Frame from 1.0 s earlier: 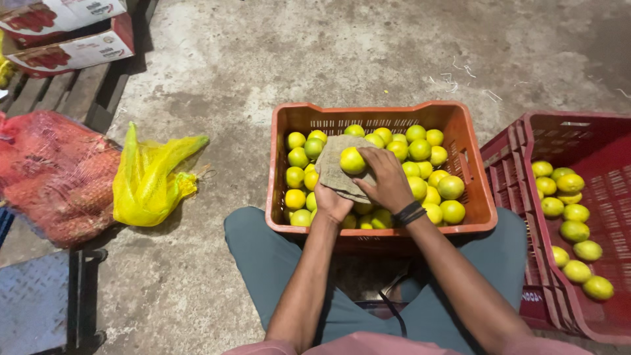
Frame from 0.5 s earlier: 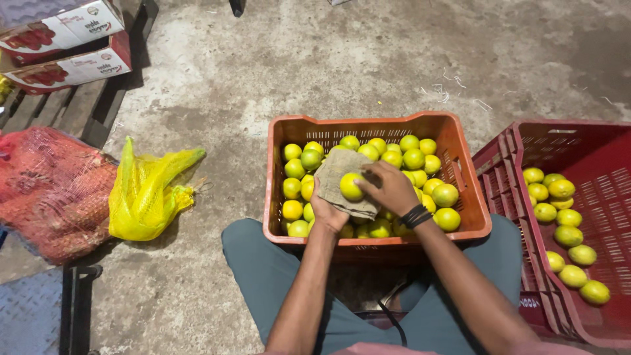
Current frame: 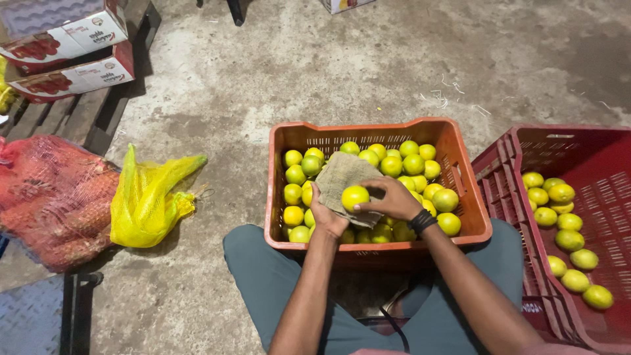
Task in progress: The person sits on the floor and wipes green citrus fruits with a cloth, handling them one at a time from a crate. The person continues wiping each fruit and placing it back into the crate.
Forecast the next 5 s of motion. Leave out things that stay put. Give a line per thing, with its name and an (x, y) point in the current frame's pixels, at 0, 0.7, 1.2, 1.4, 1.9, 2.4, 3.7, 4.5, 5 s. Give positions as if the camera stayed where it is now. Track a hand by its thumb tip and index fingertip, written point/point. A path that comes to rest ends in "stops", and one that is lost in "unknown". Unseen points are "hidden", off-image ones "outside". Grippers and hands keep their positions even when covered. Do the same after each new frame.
yellow-green citrus fruit: (355, 198) (357, 209) (356, 180) (358, 207) (350, 188) (350, 194) (349, 191) (356, 188) (357, 187)
left hand: (312, 183)/(339, 170) (324, 183)/(348, 174) (326, 181)/(346, 171) (318, 181)/(346, 171) (318, 179)/(346, 170) (327, 182)/(344, 172) stops
right hand: (358, 209)/(359, 187) (357, 221)/(348, 196) (353, 191)/(367, 162) (357, 222)/(355, 193) (352, 203)/(356, 172) (350, 208)/(350, 176) (342, 207)/(346, 174) (351, 204)/(351, 175) (357, 201)/(351, 172)

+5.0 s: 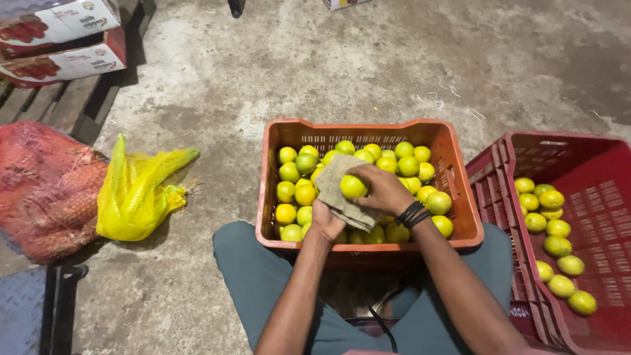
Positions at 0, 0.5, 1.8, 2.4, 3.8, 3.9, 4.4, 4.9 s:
yellow-green citrus fruit: (354, 186) (353, 198) (350, 193) (351, 175) (354, 187) (348, 187) (354, 176) (343, 200)
grey-beige wiping cloth: (341, 189) (342, 190) (338, 190) (337, 189) (338, 186) (336, 187) (338, 183) (340, 175)
left hand: (327, 182)/(345, 173) (330, 184)/(347, 175) (326, 181)/(344, 172) (323, 182)/(338, 171) (330, 181)/(345, 173) (327, 180)/(344, 173) (329, 177)/(343, 169) (314, 178)/(332, 165)
right hand: (353, 200)/(348, 171) (355, 213)/(339, 185) (356, 210)/(347, 177) (343, 191)/(353, 157) (354, 203)/(348, 175) (346, 203)/(342, 174) (350, 192)/(352, 167) (342, 218)/(337, 185)

